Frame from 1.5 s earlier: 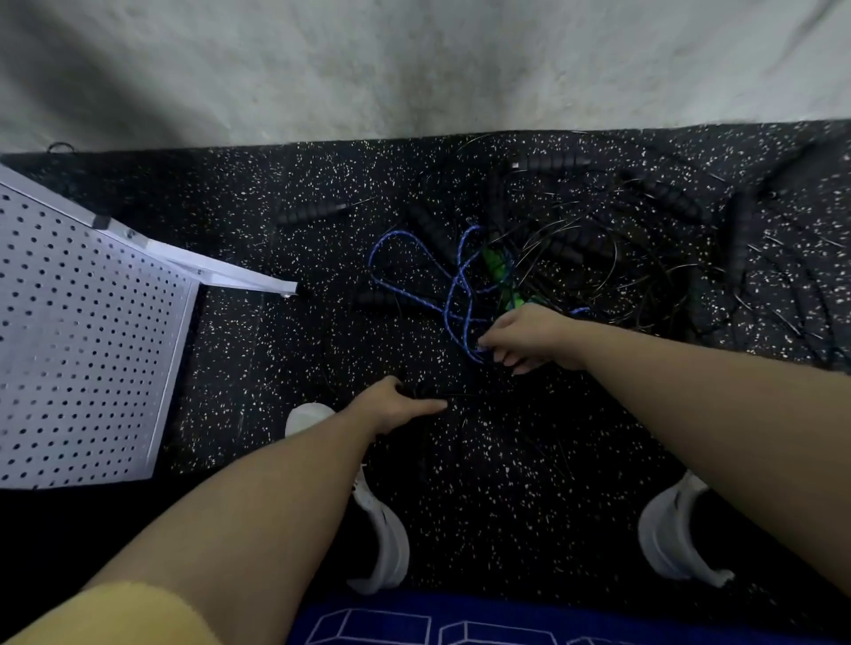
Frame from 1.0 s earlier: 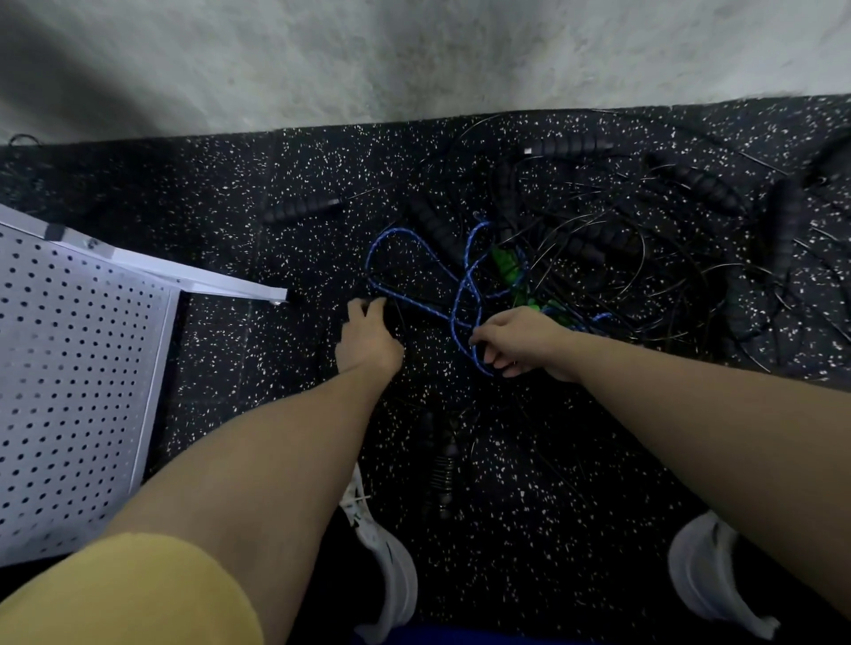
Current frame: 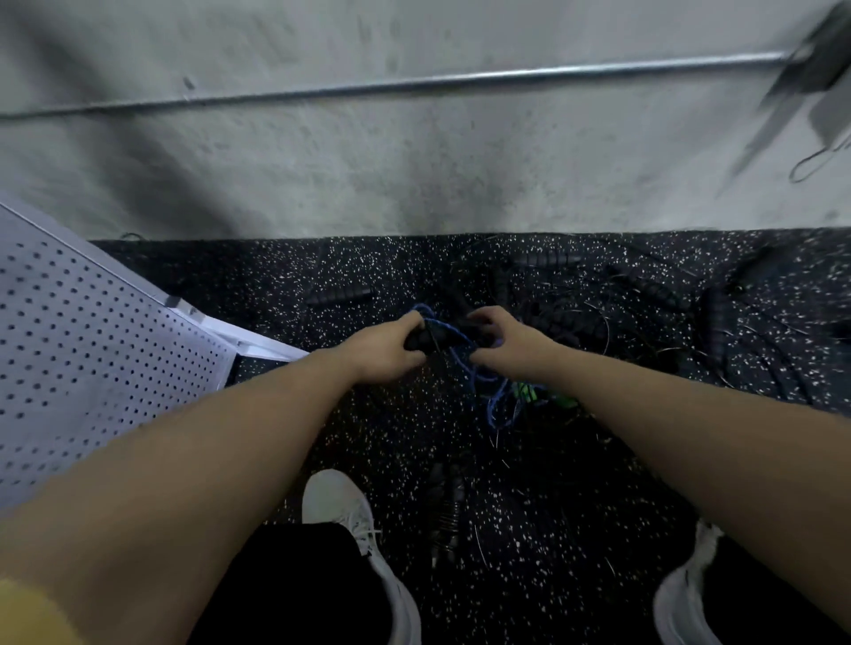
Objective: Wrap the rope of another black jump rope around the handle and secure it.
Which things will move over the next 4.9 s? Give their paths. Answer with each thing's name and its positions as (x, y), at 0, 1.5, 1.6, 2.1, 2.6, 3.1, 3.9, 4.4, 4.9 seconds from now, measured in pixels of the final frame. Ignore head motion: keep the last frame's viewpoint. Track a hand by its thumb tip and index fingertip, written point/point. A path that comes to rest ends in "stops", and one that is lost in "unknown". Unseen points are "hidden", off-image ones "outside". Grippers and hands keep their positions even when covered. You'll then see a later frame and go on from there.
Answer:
black jump rope with foam handles: (428, 338) (594, 168) (623, 145) (627, 129) (656, 122) (595, 49) (503, 60) (611, 168) (576, 77)
left hand: (424, 354)/(423, 336) (518, 199)/(541, 172) (472, 184)/(497, 173) (571, 85)/(586, 91) (621, 32)/(620, 14) (623, 44)/(607, 42) (501, 1)/outside (682, 170)/(654, 192) outside/(606, 31)
right hand: (470, 351)/(469, 317) (594, 109)/(603, 104) (641, 65)/(672, 52) (648, 15)/(631, 38) (636, 4)/(623, 54) outside/(660, 51) outside/(661, 35) outside/(631, 38) (574, 231)/(550, 212)

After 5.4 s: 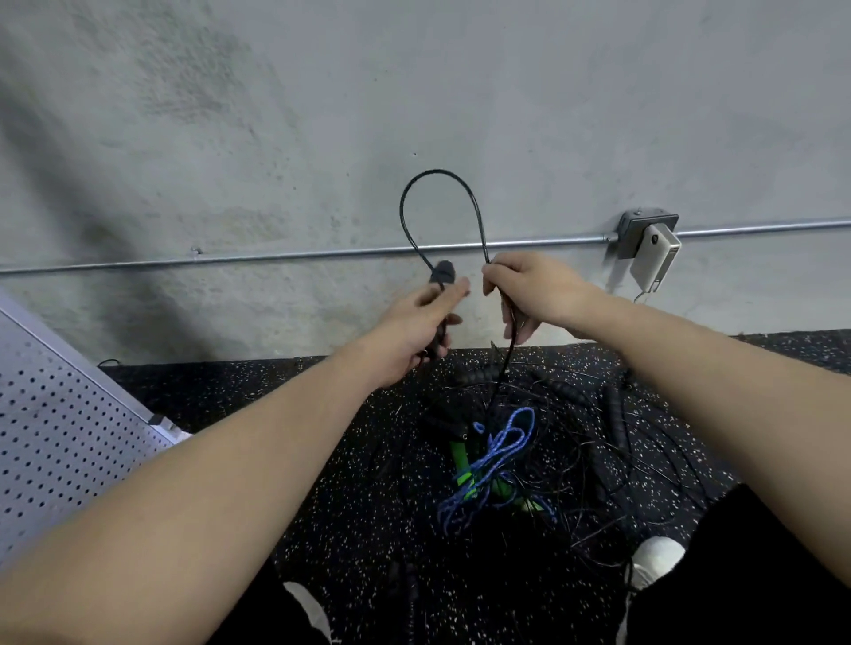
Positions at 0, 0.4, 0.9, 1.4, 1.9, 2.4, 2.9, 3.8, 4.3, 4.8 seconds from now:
black jump rope with foam handles: (445, 299) (502, 329) (468, 292) (440, 293) (482, 325) (479, 312) (429, 286) (490, 312) (467, 277) (431, 281)
left hand: (468, 282)/(468, 296) (528, 359)/(517, 360) (487, 275)/(488, 281) (446, 260)/(449, 264) (499, 294)/(509, 323) (491, 295)/(503, 311) (434, 236)/(452, 251) (503, 328)/(502, 336) (486, 251)/(491, 261) (452, 244)/(456, 254)
right hand: (491, 272)/(485, 293) (525, 245)/(513, 252) (547, 256)/(502, 301) (478, 282)/(457, 326) (503, 212)/(514, 237) (545, 250)/(526, 258) (472, 306)/(478, 323) (585, 238)/(557, 243) (492, 342)/(474, 319) (487, 274)/(484, 291)

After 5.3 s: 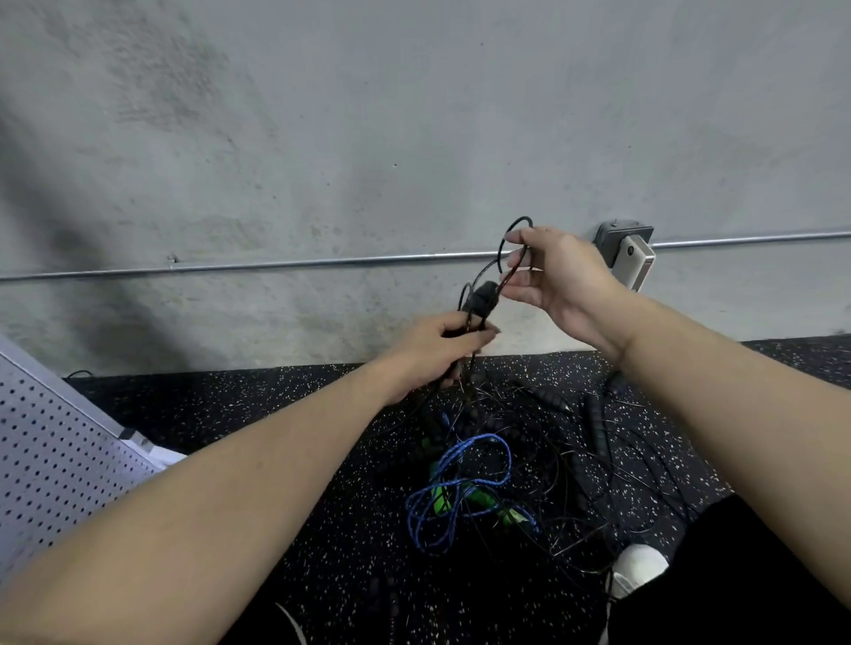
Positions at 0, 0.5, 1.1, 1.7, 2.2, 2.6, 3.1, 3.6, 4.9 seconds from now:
black jump rope with foam handles: (475, 313) (450, 294) (424, 282) (477, 304) (465, 289) (432, 293) (489, 325) (478, 298) (515, 303)
left hand: (487, 334)/(496, 332) (471, 277)/(483, 279) (437, 247)/(450, 248) (498, 319)/(498, 319) (486, 284)/(494, 285) (455, 263)/(459, 269) (506, 330)/(520, 333) (507, 291)/(503, 294) (548, 295)/(545, 307)
right hand: (519, 235)/(504, 237) (487, 335)/(482, 322) (462, 323)/(469, 329) (500, 243)/(505, 248) (502, 299)/(489, 289) (487, 309)/(479, 321) (518, 238)/(501, 243) (530, 326)/(513, 317) (575, 294)/(558, 289)

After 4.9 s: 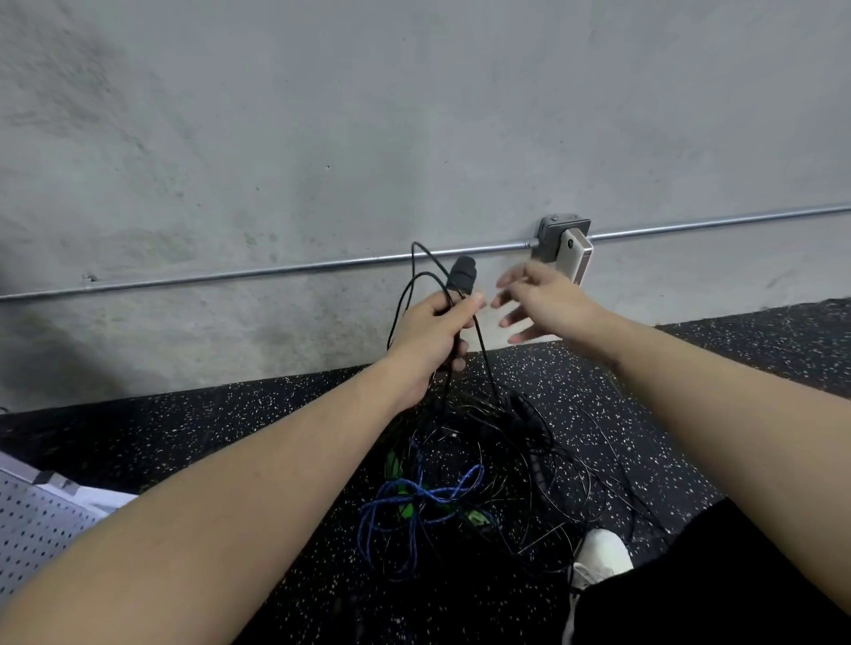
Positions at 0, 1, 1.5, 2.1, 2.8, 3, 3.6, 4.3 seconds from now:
black jump rope with foam handles: (452, 306) (476, 339) (432, 331) (414, 352) (403, 362) (411, 368) (405, 366) (381, 338)
left hand: (484, 296)/(482, 308) (495, 340)/(496, 351) (440, 273)/(456, 296) (349, 306)/(358, 347) (345, 360)/(340, 351) (351, 370)/(335, 374) (390, 341)/(382, 352) (398, 320)/(398, 306)
right hand: (512, 292)/(496, 288) (488, 236)/(499, 247) (455, 371)/(443, 357) (430, 285)/(415, 297) (429, 308)/(401, 300) (436, 310)/(409, 297) (426, 306)/(407, 291) (444, 278)/(420, 259)

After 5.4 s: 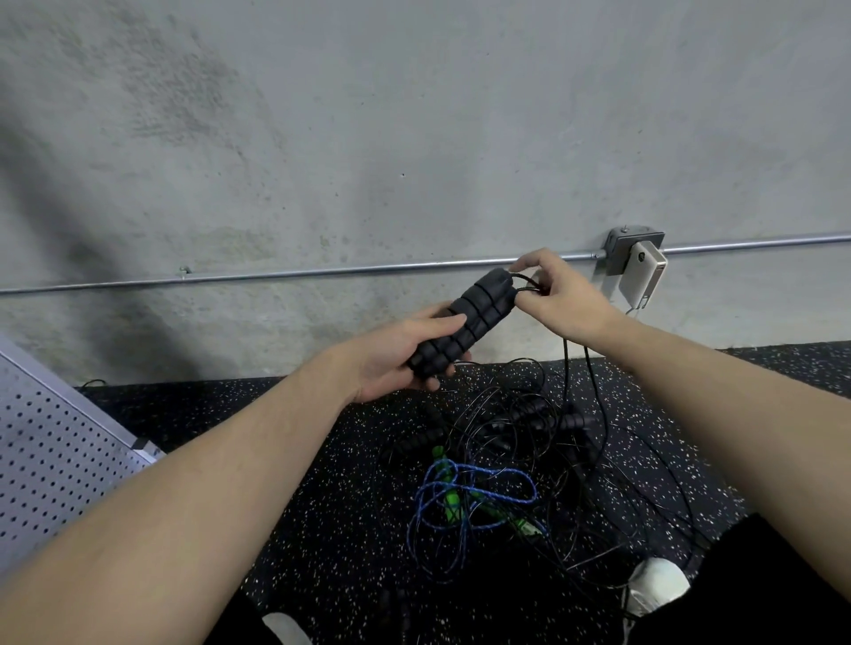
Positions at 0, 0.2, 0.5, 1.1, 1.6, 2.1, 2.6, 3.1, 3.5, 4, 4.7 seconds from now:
black jump rope with foam handles: (465, 322) (463, 307) (459, 301) (410, 281) (401, 281) (377, 263) (432, 288) (495, 402) (450, 373) (430, 304) (447, 271)
left hand: (466, 325)/(476, 313) (461, 321)/(462, 287) (456, 327)/(446, 284) (412, 272)/(423, 285) (434, 301)/(432, 302) (400, 273)/(409, 283) (433, 324)/(456, 320) (468, 442)/(480, 395) (453, 394)/(448, 387) (436, 331)/(420, 310) (438, 278)/(438, 294)
right hand: (519, 292)/(512, 270) (518, 279)/(520, 287) (518, 266)/(504, 280) (490, 286)/(480, 282) (439, 327)/(416, 307) (484, 339)/(478, 358) (502, 326)/(530, 346) (487, 346)/(489, 344) (447, 330)/(451, 338) (443, 323)/(454, 355) (449, 314)/(441, 321)

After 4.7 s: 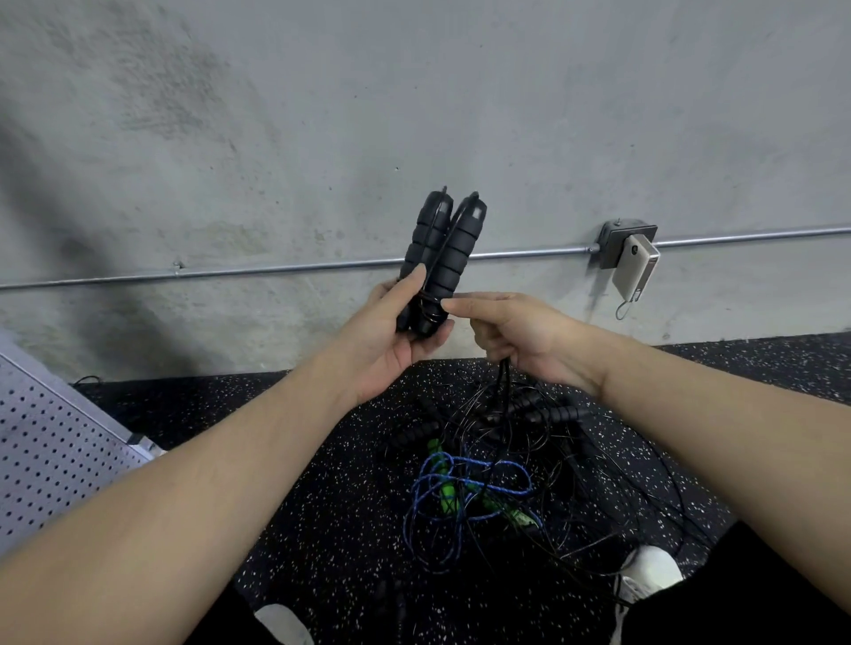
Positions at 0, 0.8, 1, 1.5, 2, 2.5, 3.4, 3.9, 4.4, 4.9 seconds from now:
black jump rope with foam handles: (440, 263) (427, 257) (478, 324) (495, 409) (454, 361) (448, 300) (456, 263) (403, 243) (450, 271) (492, 387)
left hand: (432, 271)/(432, 286) (397, 266)/(426, 285) (445, 314)/(455, 338) (489, 395)/(469, 347) (463, 348)/(455, 338) (441, 322)/(454, 300) (430, 271)/(437, 275) (375, 256)/(382, 273) (411, 272)/(443, 287) (467, 366)/(451, 357)
right hand: (443, 306)/(434, 313) (456, 339)/(453, 361) (481, 348)/(491, 366) (465, 352)/(472, 349) (452, 327)/(459, 342) (452, 311)/(466, 332) (447, 295)/(450, 296) (448, 324)/(449, 352) (463, 339)/(454, 358) (483, 349)/(486, 348)

